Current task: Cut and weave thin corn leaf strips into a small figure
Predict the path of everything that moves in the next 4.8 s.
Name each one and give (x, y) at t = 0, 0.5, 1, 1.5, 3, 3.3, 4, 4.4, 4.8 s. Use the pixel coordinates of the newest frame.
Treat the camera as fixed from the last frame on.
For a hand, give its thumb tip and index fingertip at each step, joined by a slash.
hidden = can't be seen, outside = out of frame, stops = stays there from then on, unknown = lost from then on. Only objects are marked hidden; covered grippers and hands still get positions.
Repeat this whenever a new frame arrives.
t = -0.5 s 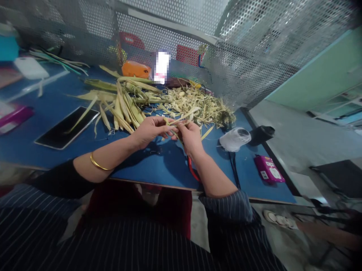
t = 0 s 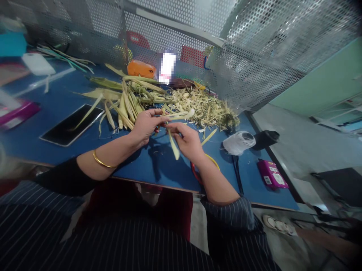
woven corn leaf strip figure: (169, 126) (178, 127) (171, 123) (169, 122) (174, 124) (174, 126) (176, 128) (181, 146) (181, 146)
left hand: (171, 118)/(167, 116) (180, 130)/(179, 132) (173, 122)/(169, 122) (171, 119)/(169, 119) (175, 129)/(173, 127) (175, 129)/(174, 127) (174, 133)/(175, 135) (176, 149)/(177, 155) (180, 150)/(176, 156)
right hand: (174, 133)/(166, 129) (184, 123)/(185, 130) (177, 128)/(176, 127) (176, 124)/(173, 126) (180, 126)/(177, 125) (180, 126)/(175, 127) (179, 126)/(177, 128) (186, 119)/(187, 126) (194, 115)/(192, 122)

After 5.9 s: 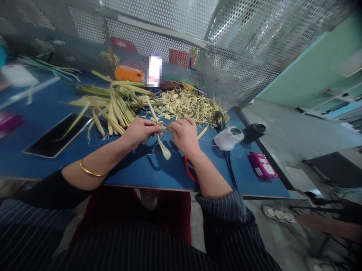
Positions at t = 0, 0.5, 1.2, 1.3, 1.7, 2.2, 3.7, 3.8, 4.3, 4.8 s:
woven corn leaf strip figure: (163, 129) (156, 127) (156, 122) (156, 122) (154, 122) (162, 126) (164, 138) (165, 137) (169, 142) (167, 142)
left hand: (166, 128)/(162, 132) (162, 117)/(160, 122) (164, 120)/(161, 121) (163, 119)/(161, 121) (160, 118)/(158, 117) (165, 124)/(160, 125) (170, 136)/(166, 143) (170, 136)/(167, 146) (173, 142)/(169, 149) (173, 144)/(170, 150)
right hand: (171, 126)/(168, 129) (151, 137)/(153, 141) (151, 141)/(156, 150) (150, 144)/(157, 153) (147, 149)/(153, 157) (164, 129)/(165, 137) (174, 120)/(176, 128) (165, 127)/(167, 132) (169, 126)/(173, 132) (165, 128)/(169, 133)

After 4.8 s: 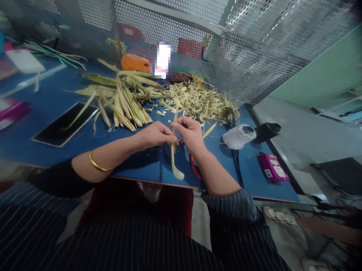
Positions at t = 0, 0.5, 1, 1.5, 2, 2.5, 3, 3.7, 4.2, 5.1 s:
woven corn leaf strip figure: (174, 138) (171, 127) (169, 125) (167, 124) (167, 125) (169, 120) (168, 123) (174, 133) (168, 120) (171, 124)
left hand: (181, 139)/(177, 145) (176, 125)/(173, 132) (174, 120)/(173, 125) (177, 118)/(176, 119) (173, 119)/(173, 121) (174, 119)/(169, 121) (174, 120)/(169, 124) (177, 137)/(172, 142) (171, 115)/(174, 124) (173, 123)/(169, 122)
right hand: (173, 123)/(176, 128) (178, 125)/(178, 129) (186, 115)/(183, 115) (163, 126)/(164, 133) (162, 133)/(171, 140) (172, 123)/(174, 130) (169, 128)/(170, 137) (175, 122)/(178, 130) (194, 110)/(187, 114) (174, 125)/(176, 132)

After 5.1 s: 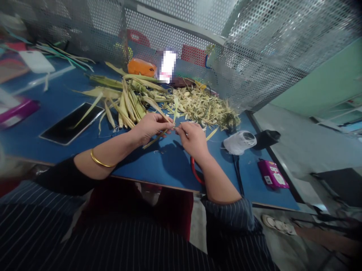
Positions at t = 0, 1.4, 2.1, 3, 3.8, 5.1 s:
woven corn leaf strip figure: (174, 127) (172, 126) (180, 118) (170, 125) (174, 138) (167, 125)
left hand: (177, 126)/(173, 125) (177, 121)/(170, 119) (164, 102)/(175, 114) (172, 119)/(172, 119) (180, 138)/(176, 146) (175, 123)/(174, 123)
right hand: (177, 128)/(179, 135) (171, 132)/(174, 142) (185, 123)/(181, 129) (176, 128)/(176, 132) (198, 114)/(195, 113) (162, 141)/(159, 140)

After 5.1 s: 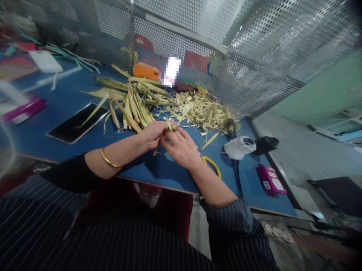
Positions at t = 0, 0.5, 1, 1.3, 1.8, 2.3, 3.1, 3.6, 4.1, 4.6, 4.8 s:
woven corn leaf strip figure: (171, 128) (178, 132) (182, 131) (175, 127) (177, 129) (181, 131) (173, 130) (176, 128) (178, 128) stops
left hand: (179, 126)/(178, 126) (182, 128)/(182, 130) (184, 134)/(184, 130) (176, 121)/(172, 119) (181, 133)/(180, 135) (181, 130)/(178, 134) (178, 125)/(173, 126) (180, 127)/(176, 131) (178, 131)/(174, 127) stops
right hand: (166, 143)/(162, 142) (182, 129)/(185, 133) (183, 128)/(184, 132) (180, 133)/(175, 127) (183, 130)/(180, 132) (190, 125)/(190, 125) (171, 137)/(173, 142) (190, 124)/(187, 125) (183, 128)/(183, 132) (183, 130)/(183, 133) (183, 132)/(182, 132)

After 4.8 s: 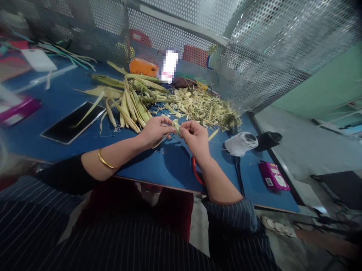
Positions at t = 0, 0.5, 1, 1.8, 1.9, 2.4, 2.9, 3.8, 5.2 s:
woven corn leaf strip figure: (176, 127) (177, 129) (178, 131) (180, 131) (180, 131) (181, 139) (183, 144) (176, 131) (173, 126)
left hand: (177, 130)/(173, 126) (176, 132)/(173, 128) (177, 134)/(176, 132) (178, 135)/(178, 132) (177, 135)/(177, 132) (177, 137)/(178, 136) (181, 147)/(182, 152) (179, 131)/(175, 137) (180, 127)/(173, 128)
right hand: (181, 129)/(181, 130) (180, 127)/(180, 132) (180, 130)/(181, 133) (182, 130)/(182, 133) (181, 129)/(182, 133) (179, 128)/(182, 134) (189, 118)/(189, 126) (183, 127)/(183, 131) (171, 135)/(170, 137)

